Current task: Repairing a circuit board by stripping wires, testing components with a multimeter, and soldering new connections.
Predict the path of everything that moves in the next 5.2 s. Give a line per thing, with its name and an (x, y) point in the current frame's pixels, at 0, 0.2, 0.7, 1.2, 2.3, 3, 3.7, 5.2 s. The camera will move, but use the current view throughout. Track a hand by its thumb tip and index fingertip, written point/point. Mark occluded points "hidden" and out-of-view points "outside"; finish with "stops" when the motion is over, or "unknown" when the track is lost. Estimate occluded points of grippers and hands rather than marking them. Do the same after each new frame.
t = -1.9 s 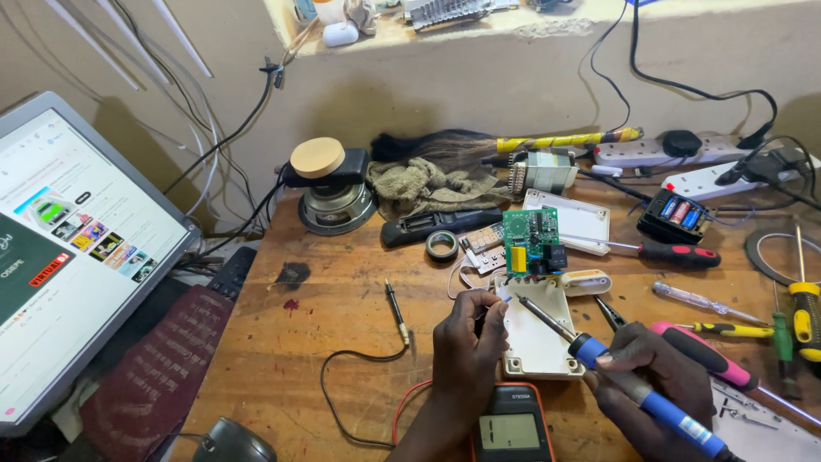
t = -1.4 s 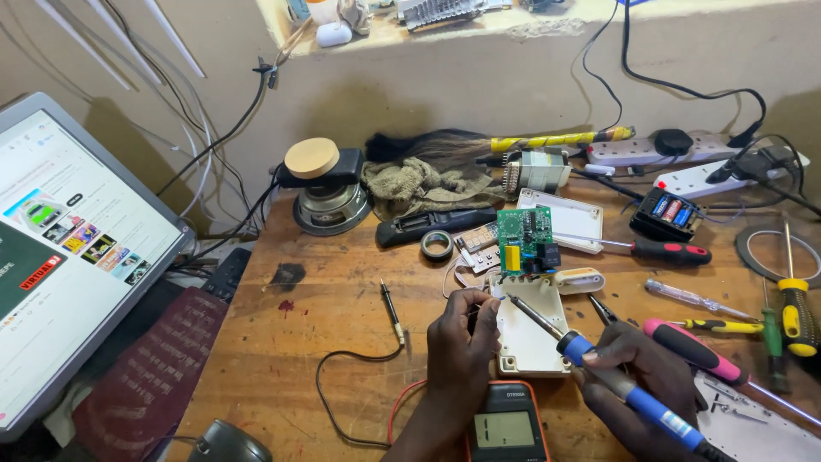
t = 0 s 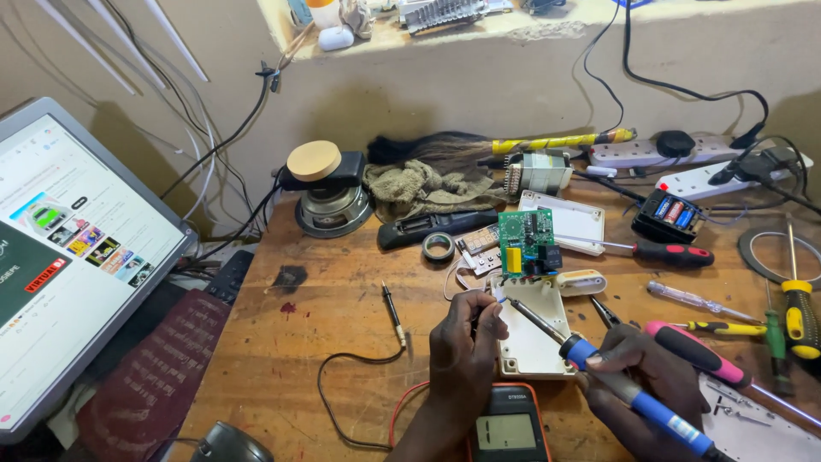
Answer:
blue soldering iron: (612, 379) (618, 376) (620, 376) (614, 377) (613, 380) (619, 378) (619, 374) outside
small component with wire leads: (499, 303) (501, 302) (501, 303) (501, 303) (503, 304) (501, 305) (500, 303) (529, 306)
left hand: (494, 308)/(496, 308) (493, 309)/(498, 314) (492, 310)/(495, 308) (493, 312)/(496, 309) (496, 317)/(503, 305) (494, 321)/(500, 311) (493, 319)/(498, 312) (524, 311)/(522, 317)
right hand: (584, 378)/(596, 372) (586, 374)/(602, 369) (588, 375)/(602, 370) (584, 376)/(597, 367) (580, 377)/(594, 373) (587, 375)/(601, 368) (592, 375)/(603, 365) outside

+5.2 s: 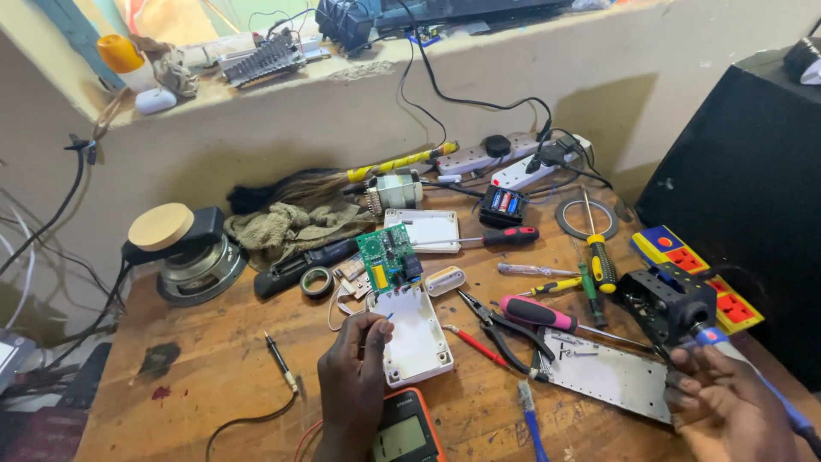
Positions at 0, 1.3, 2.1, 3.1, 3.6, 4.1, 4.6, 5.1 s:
small component with wire leads: (387, 318) (402, 327) (381, 327) (382, 329) (389, 333) (380, 332) (389, 330) (389, 298)
blue toothbrush: (531, 420) (450, 342) (411, 348) (422, 338) (427, 337) (504, 275) stops
left hand: (382, 325)/(386, 330) (397, 328)/(401, 330) (374, 326)/(388, 334) (375, 330)/(386, 339) (384, 335)/(390, 343) (374, 335)/(378, 329) (382, 324)/(381, 328) (373, 302)/(373, 293)
right hand: (707, 348)/(688, 346) (458, 350)/(463, 358) (420, 356)/(422, 364) (429, 350)/(437, 358) (433, 349)/(440, 355) (504, 300)/(507, 278) (395, 332)/(392, 337) (402, 300)/(403, 294)

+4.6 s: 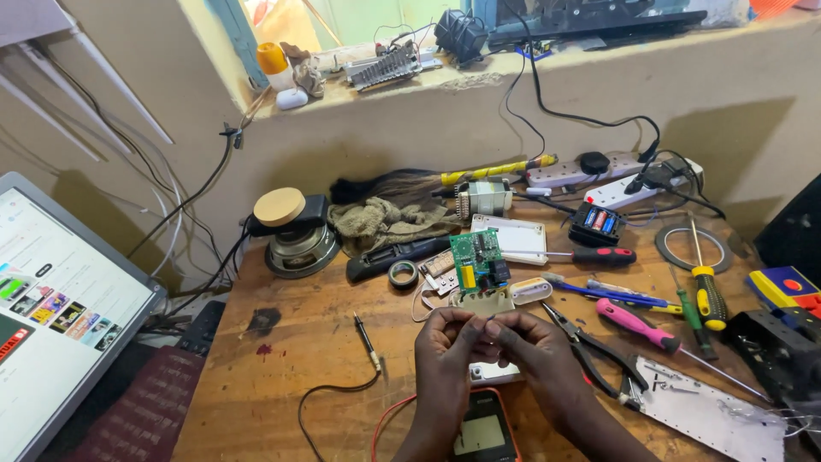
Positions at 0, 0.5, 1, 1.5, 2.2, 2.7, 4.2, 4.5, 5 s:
small component with wire leads: (485, 323) (481, 295) (478, 295) (478, 296) (477, 299) hidden (492, 294) (497, 292) (490, 294)
left hand: (480, 316)/(476, 321) (468, 296)/(467, 288) (472, 295)/(468, 281) (472, 295)/(466, 282) (471, 301)/(465, 294) (474, 302)/(468, 296) (482, 294)/(488, 293) (481, 292)/(489, 278) (483, 299)/(492, 295)
right hand: (490, 327)/(485, 331) (494, 299)/(495, 294) (487, 302)/(490, 297) (484, 302)/(488, 298) (490, 306)/(491, 302) (492, 309)/(494, 300) (495, 304)/(512, 303) (504, 299)/(517, 298) (575, 360)/(588, 330)

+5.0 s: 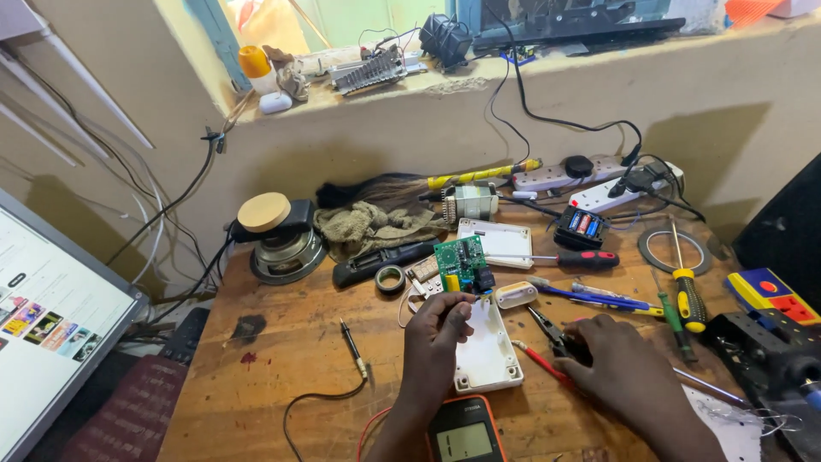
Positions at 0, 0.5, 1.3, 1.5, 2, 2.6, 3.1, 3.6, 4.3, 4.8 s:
small component with wire leads: (472, 300) (455, 306) (457, 313) (463, 317) (463, 320) (468, 318) hidden hidden hidden (487, 332)
black needle-nose pliers: (562, 343) (562, 344) (481, 321) (484, 326) (482, 325) (512, 305) (556, 317) (554, 320) (562, 335) (562, 335)
round tan container: (264, 212) (264, 212) (264, 212) (264, 212) (264, 212) (264, 212) (264, 212) (257, 211) (379, 222) (571, 298)
left hand: (465, 305)/(474, 301) (448, 309)/(459, 302) (450, 316)/(457, 313) (457, 320)/(461, 316) (461, 324)/(463, 323) (462, 322)/(470, 322) (361, 288)/(372, 278) (250, 213)/(214, 215) (362, 243)/(342, 216) (517, 341)/(505, 299)
right hand: (557, 364)/(570, 334) (550, 358)/(572, 329) (474, 335)/(470, 344) (476, 340)/(466, 330) (479, 345)/(474, 337) (494, 322)/(497, 321) (553, 338)/(563, 314) (545, 348)/(561, 337) (521, 299)/(540, 291) (573, 293)/(576, 263)

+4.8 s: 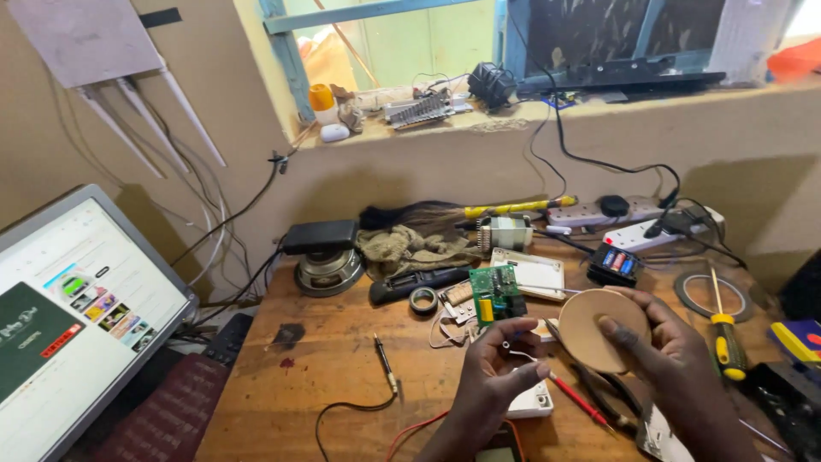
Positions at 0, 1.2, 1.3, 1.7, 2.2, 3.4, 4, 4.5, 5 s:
small component with wire leads: (520, 353) (532, 365) (532, 366) (532, 365) (537, 353) (516, 351) (500, 347) (498, 347) (514, 354)
black needle-nose pliers: (603, 385) (603, 385) (603, 385) (603, 385) (603, 385) hidden (579, 357) (574, 345) (543, 379)
left hand: (549, 363)/(537, 324) (553, 368)/(552, 347) (552, 366)/(552, 347) (554, 366)/(553, 346) (543, 353)/(551, 346) (516, 356)/(513, 349) (494, 350)/(502, 349) (495, 351)/(498, 347) (512, 356)/(511, 352)

